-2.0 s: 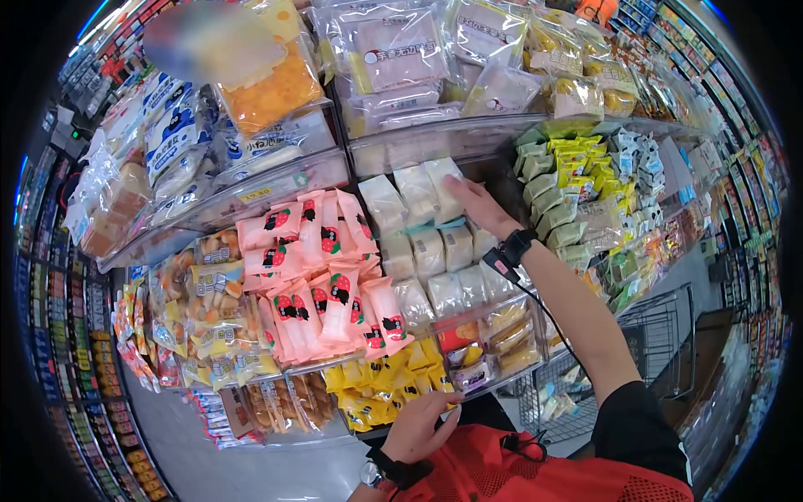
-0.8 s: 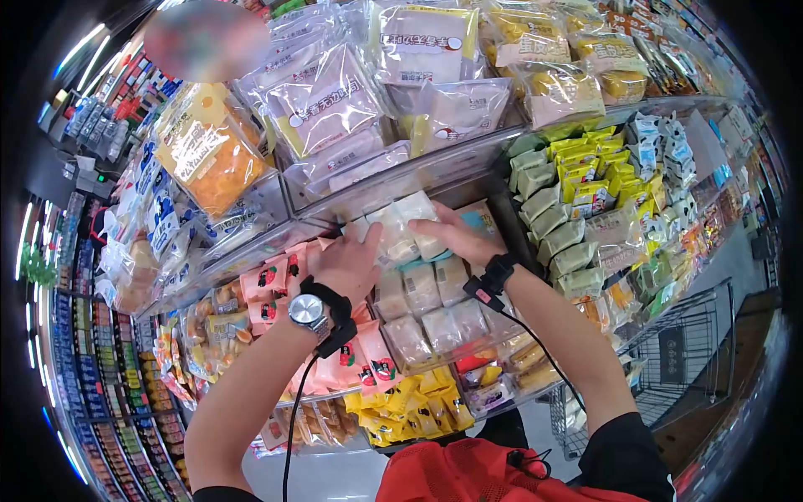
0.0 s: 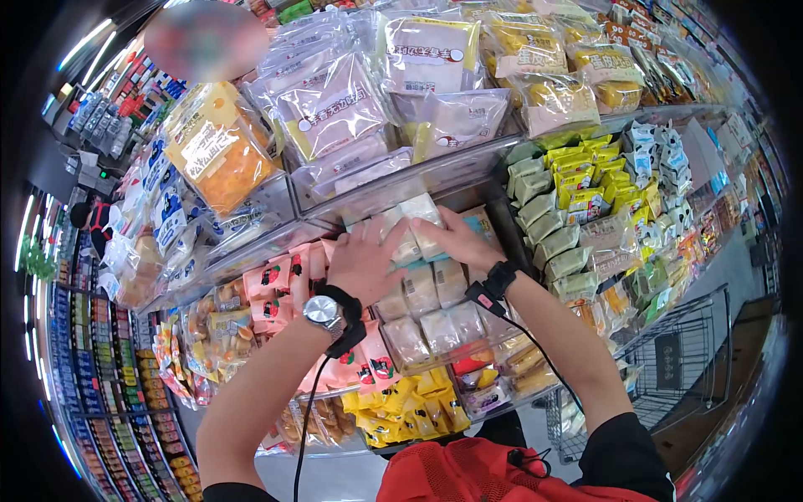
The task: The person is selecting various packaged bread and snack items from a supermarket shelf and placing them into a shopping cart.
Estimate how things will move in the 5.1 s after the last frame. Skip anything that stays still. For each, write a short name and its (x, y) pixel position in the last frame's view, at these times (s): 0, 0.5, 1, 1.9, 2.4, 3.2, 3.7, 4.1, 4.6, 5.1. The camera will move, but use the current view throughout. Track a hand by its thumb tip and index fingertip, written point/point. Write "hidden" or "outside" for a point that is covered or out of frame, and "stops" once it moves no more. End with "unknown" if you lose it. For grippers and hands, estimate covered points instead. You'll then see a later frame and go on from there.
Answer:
white wrapped sandwich with blue edge: hidden hidden hidden hidden hidden (607, 384) (608, 400) (589, 446) (516, 407) (523, 242)
left hand: (398, 268)/(402, 219) (395, 259)/(400, 217) (373, 266)/(372, 222) (382, 265)/(379, 217) (437, 338)/(437, 319) (527, 451)/(520, 451) (581, 434)/(577, 429) (596, 439)/(588, 415) (514, 447)/(498, 394) (470, 390)/(456, 360)
right hand: (415, 220)/(416, 216) (422, 219)/(423, 210) (423, 214)/(432, 217) (437, 211)/(441, 216) (556, 400)/(555, 399) (594, 384)/(608, 389) (608, 407)/(612, 398) (610, 437)/(605, 436) (522, 439)/(522, 384) (501, 255)/(518, 211)

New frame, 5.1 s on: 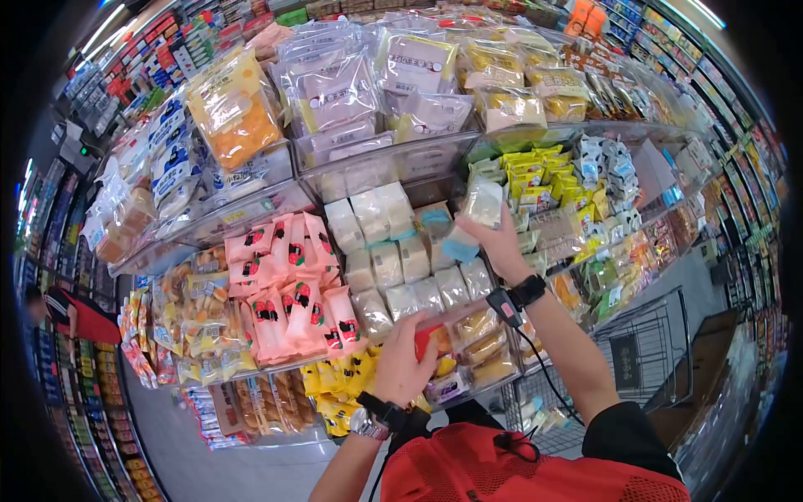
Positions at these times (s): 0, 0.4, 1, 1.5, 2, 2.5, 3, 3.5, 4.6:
white wrapped sandwich with blue edge: (478, 213) (446, 224) (449, 213) (445, 207) (440, 222) (437, 211) (447, 219) (448, 202) (449, 235)
left hand: (435, 344)/(421, 315) (441, 282)/(427, 257) (424, 264)/(414, 232) (437, 257)/(430, 236) (441, 258)/(438, 233) (443, 257)/(441, 237) (444, 261)/(437, 238) stops
right hand: (460, 220)/(474, 190) (433, 213)/(441, 201) (434, 208)/(441, 200) (429, 208)/(446, 180) (435, 214)/(439, 194) (437, 212)/(439, 180) (464, 238)/(449, 232) (456, 231)/(450, 230) (468, 251)/(445, 214)

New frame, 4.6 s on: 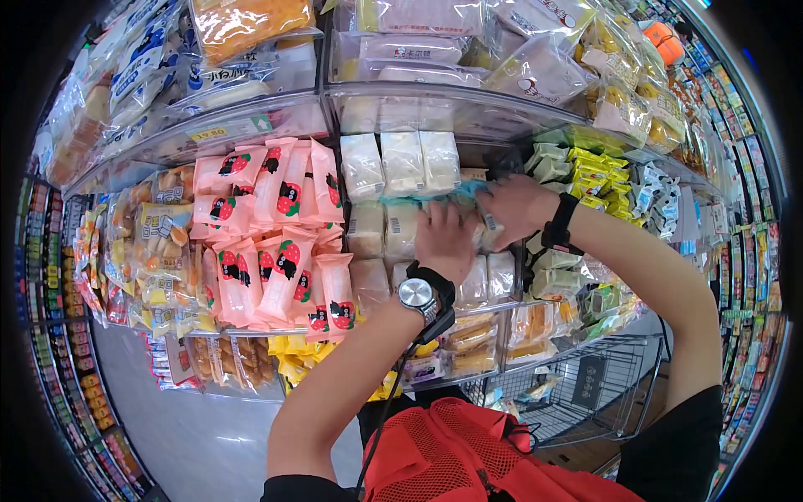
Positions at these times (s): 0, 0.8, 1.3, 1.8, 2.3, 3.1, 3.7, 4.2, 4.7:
white wrapped sandwich with blue edge: (483, 216) (493, 230) stops
white wrapped sandwich with blue edge: hidden hidden hidden hidden hidden hidden hidden (553, 416) (509, 395)
left hand: (469, 244)/(468, 211) (403, 229)/(409, 200) (435, 415)/(436, 406) (369, 435)/(369, 423) (344, 429)/(345, 415) (375, 242)/(403, 191) (364, 240)/(393, 203) (465, 364)/(473, 348) (383, 449)/(376, 441)
right hand: (502, 245)/(486, 190) (443, 211)/(433, 168) (430, 210)/(437, 175) (420, 196)/(463, 161) (418, 196)/(452, 172) (428, 196)/(449, 158) (433, 201)/(448, 165) (477, 412)/(480, 408) (499, 388)/(502, 384)

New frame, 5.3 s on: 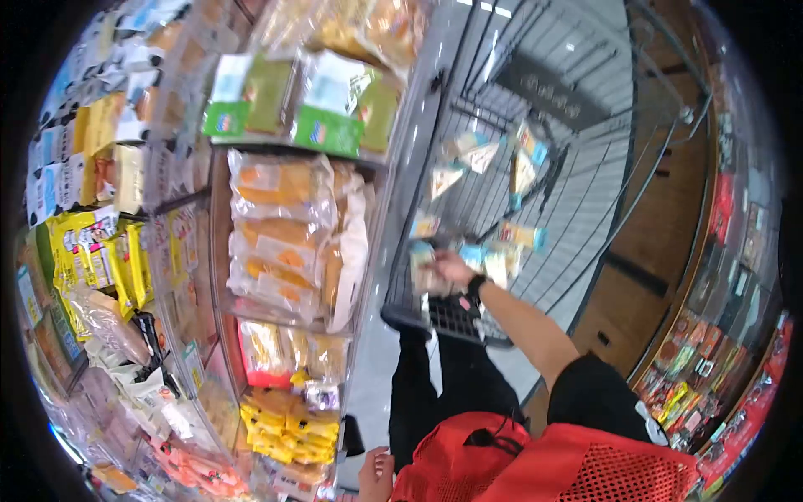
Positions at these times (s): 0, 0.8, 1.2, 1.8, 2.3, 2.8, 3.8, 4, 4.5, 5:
white wrapped sandwich with blue edge: (424, 267) hidden hidden (477, 274) (205, 494) (118, 403) stops
left hand: (384, 463)/(383, 455) (388, 448)/(384, 441) (385, 451)/(382, 444) (362, 458)/(359, 450) (339, 459)/(337, 445) outside/(285, 501) (171, 443)/(140, 427) (170, 436)/(136, 419) (171, 439)/(138, 418) (167, 433)/(133, 413)
right hand: (421, 262)/(424, 265) (409, 260)/(405, 241) (436, 251)/(429, 244) (456, 247)/(453, 246) outside/(175, 480) (132, 414)/(101, 392) (133, 396)/(116, 374) (132, 395)/(117, 375) (136, 403)/(123, 379) (126, 396)/(123, 374)

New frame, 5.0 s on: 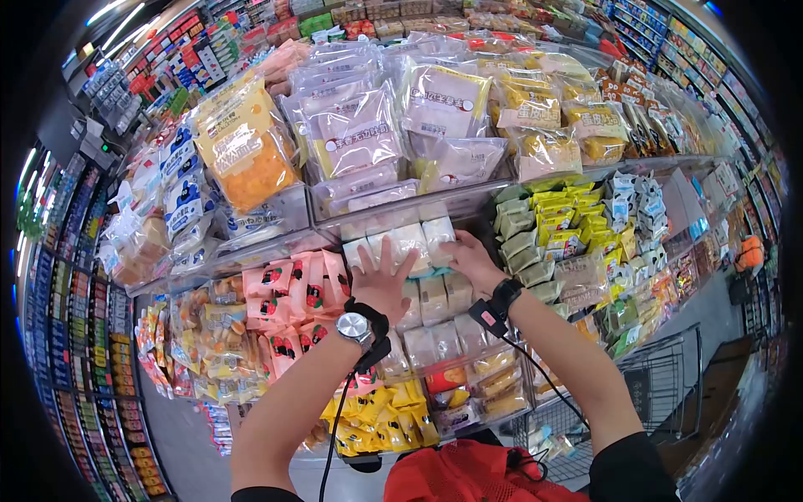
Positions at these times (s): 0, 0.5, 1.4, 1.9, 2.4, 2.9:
left hand: (404, 298)/(413, 247) (412, 292)/(412, 245) (412, 292)/(417, 241) (395, 294)/(411, 245) (403, 298)/(418, 252) (440, 333)/(447, 297)
right hand: (440, 242)/(443, 233) (456, 237)/(455, 233) (450, 238)/(451, 232) (437, 253)/(446, 236) (443, 250)/(454, 237) (446, 248)/(460, 232)

